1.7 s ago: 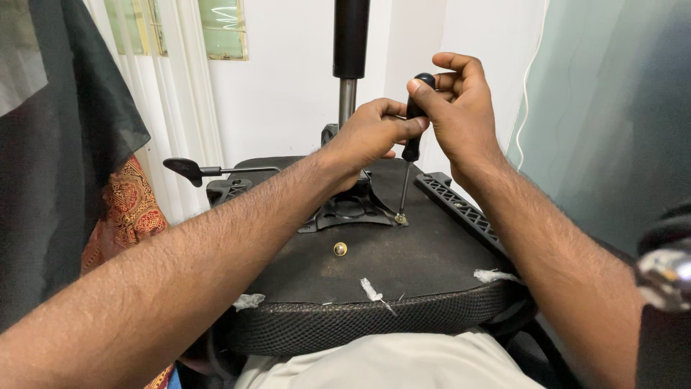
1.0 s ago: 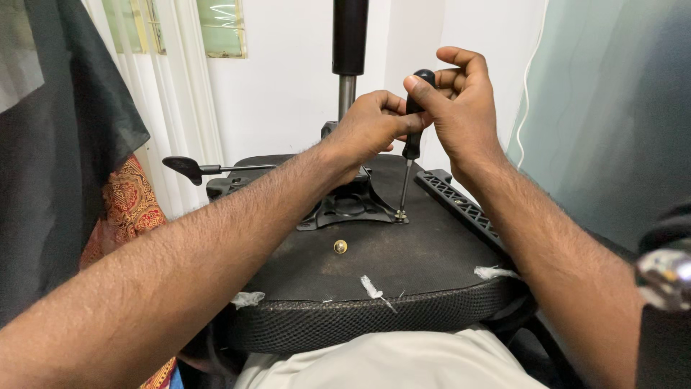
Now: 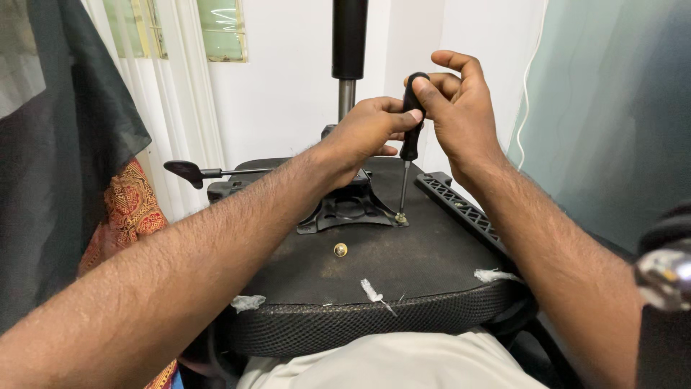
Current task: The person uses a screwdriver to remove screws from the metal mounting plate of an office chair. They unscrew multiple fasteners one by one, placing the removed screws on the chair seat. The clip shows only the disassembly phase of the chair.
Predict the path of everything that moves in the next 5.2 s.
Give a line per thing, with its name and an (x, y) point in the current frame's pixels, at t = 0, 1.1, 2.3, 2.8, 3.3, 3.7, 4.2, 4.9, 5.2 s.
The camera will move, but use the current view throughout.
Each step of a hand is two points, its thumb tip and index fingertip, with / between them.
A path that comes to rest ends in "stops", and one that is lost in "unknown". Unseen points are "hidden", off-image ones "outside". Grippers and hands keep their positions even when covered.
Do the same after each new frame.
black-handled screwdriver: (410, 144) (411, 143) (408, 143) (411, 144) (404, 146) (430, 135) (437, 153) (420, 156) (397, 169)
brass screw with washer: (401, 218) (401, 218) (396, 217) (398, 219) (396, 220) (396, 220) (373, 223) (337, 227) (323, 245)
left hand: (416, 113)/(414, 117) (423, 121)/(415, 128) (415, 110)/(415, 116) (415, 121)/(410, 120) (410, 120)/(411, 120) (403, 220)/(394, 208) (400, 220)/(386, 216) (332, 224)/(335, 222) (324, 236)/(321, 236)
right hand: (423, 82)/(436, 58) (419, 82)/(435, 60) (428, 79)/(436, 57) (413, 88)/(435, 60) (422, 87)/(431, 59) (456, 79)/(464, 56) (456, 101)/(460, 83) (417, 123)/(425, 97) (380, 144)/(375, 136)

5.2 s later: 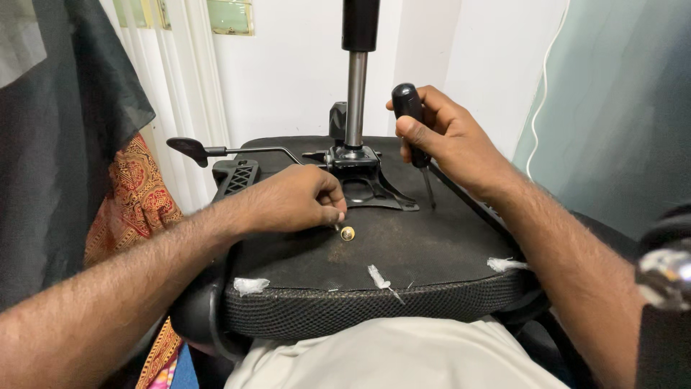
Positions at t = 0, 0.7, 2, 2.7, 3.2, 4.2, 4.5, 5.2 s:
black-handled screwdriver: (418, 147) (402, 169) (272, 138) (215, 143) (214, 144) (200, 143) (204, 146) (206, 148)
left hand: (339, 216)/(335, 217) (333, 195)/(310, 203) (236, 207)/(246, 194) (219, 204)/(210, 216) (214, 199)/(209, 213) (184, 98)/(198, 90) (196, 108)/(213, 113) (203, 100)/(214, 100)
right hand: (401, 120)/(395, 111) (394, 193)/(398, 186) (274, 63)/(260, 68) (193, 81)/(192, 58) (193, 78)/(194, 61) (181, 87)/(163, 18) (174, 53)/(179, 40) (194, 51)/(175, 36)

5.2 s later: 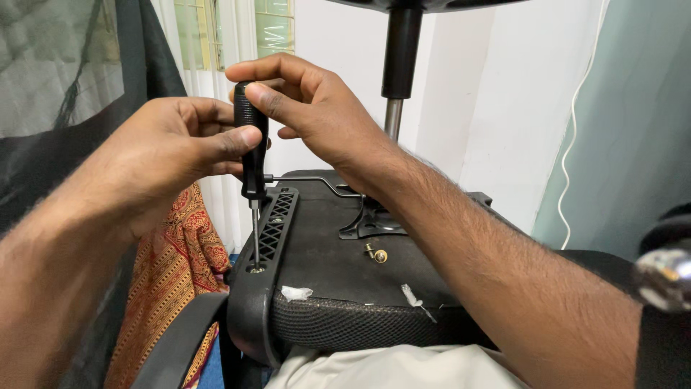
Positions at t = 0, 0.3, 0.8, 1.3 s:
left hand: (255, 132)/(262, 131) (264, 139)/(265, 140) (261, 127)/(273, 140) (285, 147)/(246, 137)

